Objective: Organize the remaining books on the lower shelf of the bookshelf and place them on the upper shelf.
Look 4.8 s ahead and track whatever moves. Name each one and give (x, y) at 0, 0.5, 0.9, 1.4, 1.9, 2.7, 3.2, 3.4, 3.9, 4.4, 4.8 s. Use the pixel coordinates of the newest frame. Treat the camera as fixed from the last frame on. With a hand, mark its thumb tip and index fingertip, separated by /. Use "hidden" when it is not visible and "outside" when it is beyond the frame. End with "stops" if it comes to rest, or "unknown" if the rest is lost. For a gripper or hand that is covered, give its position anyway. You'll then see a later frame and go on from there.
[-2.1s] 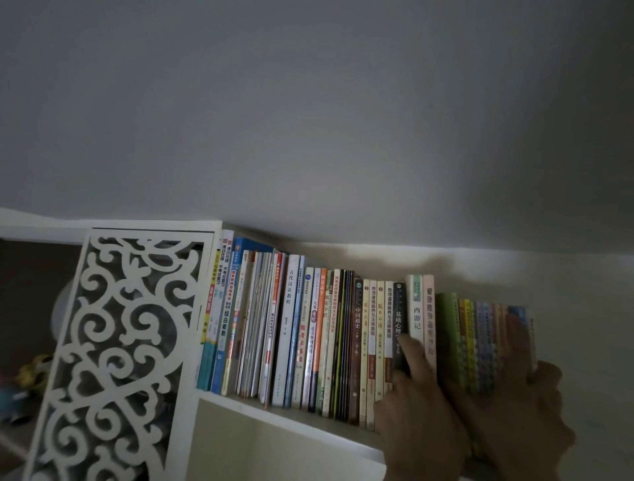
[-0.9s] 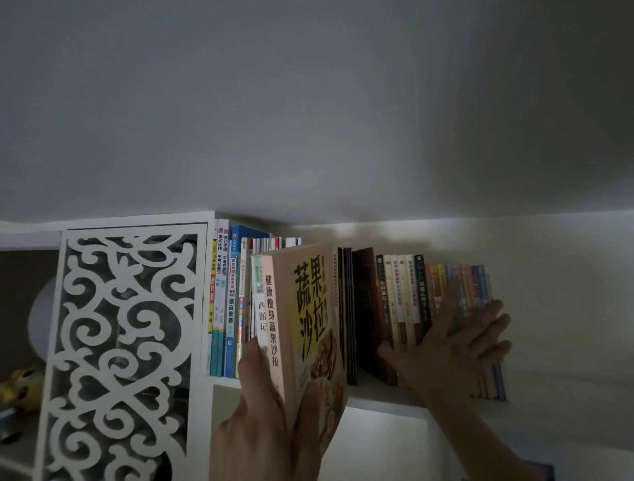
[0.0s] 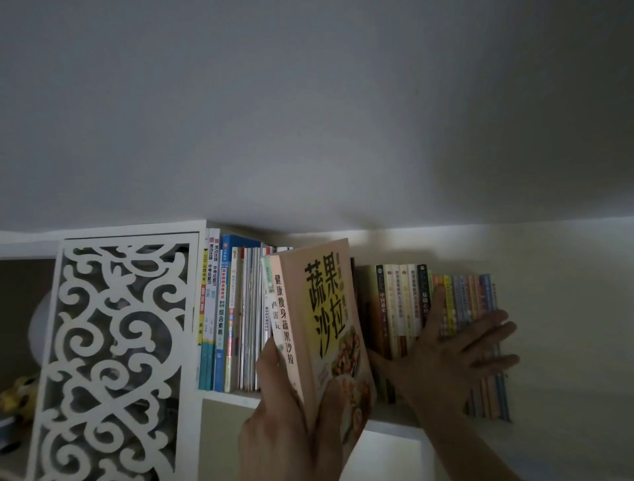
pink cookbook and white-green book pair: (319, 332) (343, 322) (383, 295) (373, 285) (369, 276) (395, 325) stops
group of cream and dark-spined books: (401, 312) (399, 312) (436, 308) (438, 310) (418, 331) (379, 283) (380, 295) stops
group of thin colorful books: (461, 307) (465, 307) (506, 306) (516, 305) (481, 317) (441, 333) (465, 323) (478, 310) stops
thin blue and white book pair: (487, 298) (485, 297) (525, 296) (527, 295) (498, 300) (463, 319) (469, 321) (473, 335) (478, 311) (482, 323) (488, 318)
white book with red title: hidden hidden hidden hidden hidden (454, 319) (459, 321) (463, 339) (463, 339) (463, 339) (490, 356)
left hand: (345, 388)/(285, 328) (338, 356)/(315, 315) (371, 342)/(347, 295) (379, 322)/(357, 299) (386, 331)/(358, 291) (411, 358)/(393, 304) (434, 345)/(419, 309) (451, 352)/(441, 306) (462, 359)/(455, 316) (466, 326)/(456, 288) (503, 300)/(486, 276)
right hand: (363, 346)/(444, 294) (373, 341)/(443, 294) (400, 342)/(475, 289) (400, 340)/(476, 290) (423, 338)/(506, 306) (441, 339)/(467, 304) (467, 341)/(465, 311) (476, 352)/(468, 316) (475, 360)/(465, 331) (462, 391)/(458, 360) (498, 388)/(501, 382)

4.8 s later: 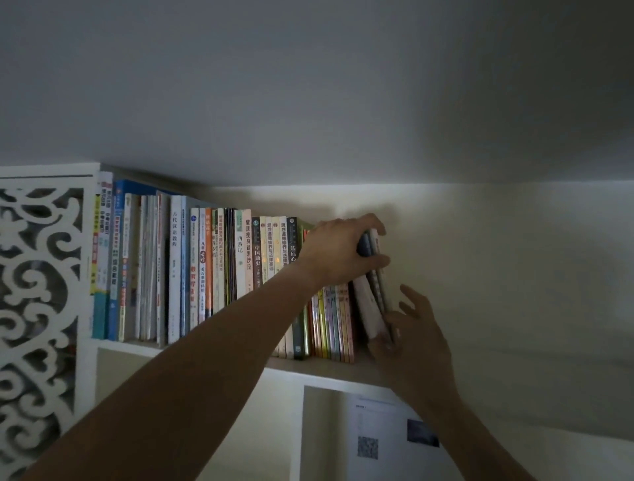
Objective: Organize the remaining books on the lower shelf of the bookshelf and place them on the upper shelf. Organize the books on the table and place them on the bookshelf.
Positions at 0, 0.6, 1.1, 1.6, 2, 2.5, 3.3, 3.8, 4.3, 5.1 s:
thin blue and white book pair: (374, 273) (374, 302) (368, 301) (353, 255) (354, 295) hidden hidden hidden hidden hidden
white book with red title: (369, 307) (463, 284) (377, 296) (362, 295) (364, 300) hidden hidden hidden hidden hidden
left hand: (389, 256)/(380, 232) (371, 256)/(357, 250) (365, 271)/(351, 227) (363, 299)/(355, 253) (354, 404)/(341, 353) outside outside outside outside outside
right hand: (372, 337)/(374, 331) (527, 333)/(526, 323) (381, 349)/(377, 321) (357, 359)/(363, 315) (376, 418)/(378, 384) outside outside outside outside outside

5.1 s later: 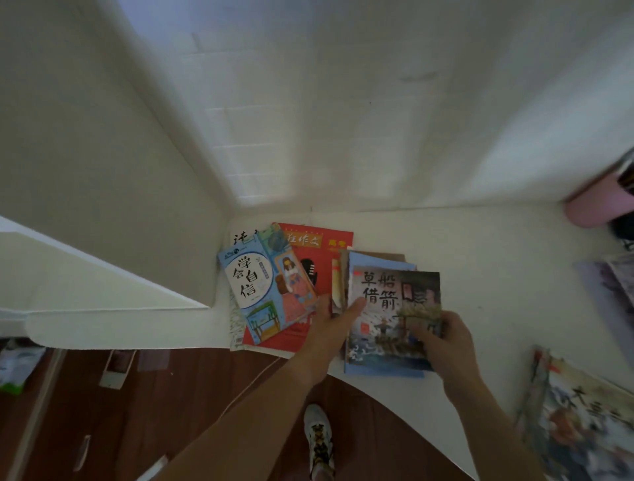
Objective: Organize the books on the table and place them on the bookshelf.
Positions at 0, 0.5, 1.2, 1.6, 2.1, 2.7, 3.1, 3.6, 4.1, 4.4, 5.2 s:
blue idiom book: (381, 262) (462, 291) (447, 332) (434, 267) (445, 264) (443, 270) (457, 337) (457, 337) (457, 337) (457, 337) (379, 282)
brown book: (376, 255) (453, 279) (437, 327) (383, 316) (390, 310) (383, 272) (382, 306) (382, 306) (382, 306) (382, 306) (344, 355)
dark gray picture book: (394, 317) (466, 317) (465, 343) (454, 338) (448, 328) (475, 382) (450, 304) hidden hidden hidden hidden
colorful phoenix picture book: (337, 283) (429, 270) (421, 317) (370, 288) (366, 316) (408, 322) (431, 319) (473, 321) (542, 412) (558, 413) (558, 413)
left hand: (363, 297)/(351, 290) (406, 311)/(405, 277) (404, 328)/(407, 309) (415, 298)/(416, 298) (378, 305)/(376, 325) (388, 290)/(383, 285) (420, 315)/(413, 283) (469, 324)/(476, 305) (568, 426)/(532, 368) (483, 348)/(460, 323) (347, 291)/(343, 283)
right hand: (411, 326)/(425, 320) (439, 322)/(458, 294) (435, 330)/(446, 319) (431, 338)/(427, 322) (439, 336)/(429, 327) (462, 312)/(452, 320) (478, 344)/(483, 335) (525, 364)/(542, 357) (613, 470)/(628, 473) (574, 397)/(596, 379) (393, 295)/(421, 286)

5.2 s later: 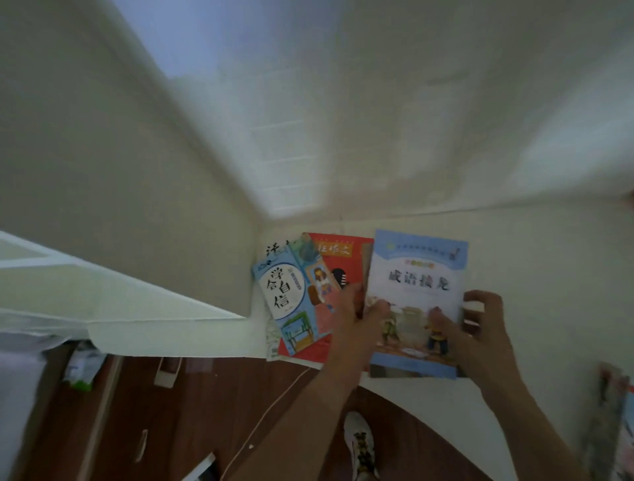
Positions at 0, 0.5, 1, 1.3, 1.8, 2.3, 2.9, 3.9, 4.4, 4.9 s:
blue idiom book: (416, 300) (297, 285) (321, 300) (362, 308) (366, 299) (377, 304) hidden hidden hidden hidden
brown book: (381, 371) (325, 343) (324, 362) (357, 371) (319, 271) (382, 288) hidden hidden hidden hidden
light blue book with girl illustration: (297, 295) (258, 277) (294, 255) (337, 277) (368, 243) (382, 277) hidden hidden hidden hidden
left hand: (382, 305)/(378, 296) (286, 299)/(276, 296) (300, 300)/(286, 282) (315, 296)/(295, 284) (348, 302)/(331, 259) (354, 316)/(347, 292) unknown
right hand: (432, 309)/(463, 299) (322, 286)/(325, 265) (338, 297)/(349, 294) (382, 307)/(393, 305) (387, 307)/(393, 275) (384, 315)/(377, 283) unknown

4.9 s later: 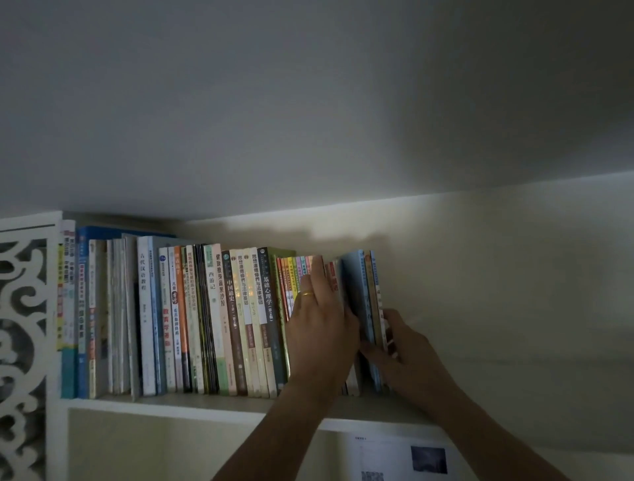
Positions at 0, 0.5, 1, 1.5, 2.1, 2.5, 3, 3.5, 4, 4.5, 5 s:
white book with red title: (339, 288) (329, 284) (328, 286) (348, 300) (353, 304) stops
blue idiom book: (381, 307) (378, 302) (379, 383) (345, 285) stops
brown book: (374, 307) (371, 301) (354, 291) (338, 282) (338, 282) (338, 282) hidden hidden hidden hidden hidden
light blue book with girl illustration: (362, 303) (361, 302) (346, 291) (331, 280) stops
left hand: (347, 303)/(317, 259) (349, 306)/(333, 286) (343, 291)/(328, 271) (368, 327)/(346, 298) (362, 359)/(343, 315) outside outside outside outside outside outside
right hand: (359, 339)/(366, 313) (360, 335)/(359, 321) (389, 326)/(376, 332) (372, 405)/(367, 352) (363, 385)/(373, 349) outside outside outside outside outside outside

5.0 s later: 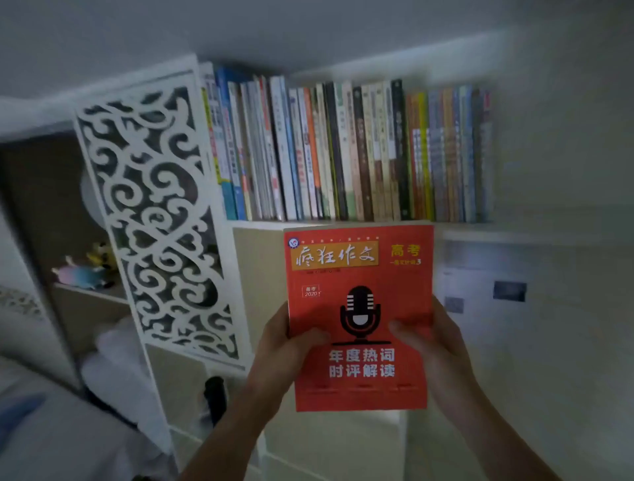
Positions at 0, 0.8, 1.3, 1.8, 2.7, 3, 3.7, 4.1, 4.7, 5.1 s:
red magazine and white magazine pair: (361, 317) (200, 138) (195, 137) (191, 136) (241, 107) (257, 120) (251, 100) (245, 94) (230, 98) (229, 100)
left hand: (331, 333)/(326, 307) (210, 190)/(186, 174) unknown
right hand: (385, 327)/(394, 298) (282, 153)/(308, 107) (274, 158)/(278, 115) (274, 163)/(280, 125) (286, 160)/(298, 127) (279, 147)/(292, 125) (277, 133)/(289, 98) (261, 109)/(280, 72) (260, 117)/(263, 86) (264, 121)/(267, 87)

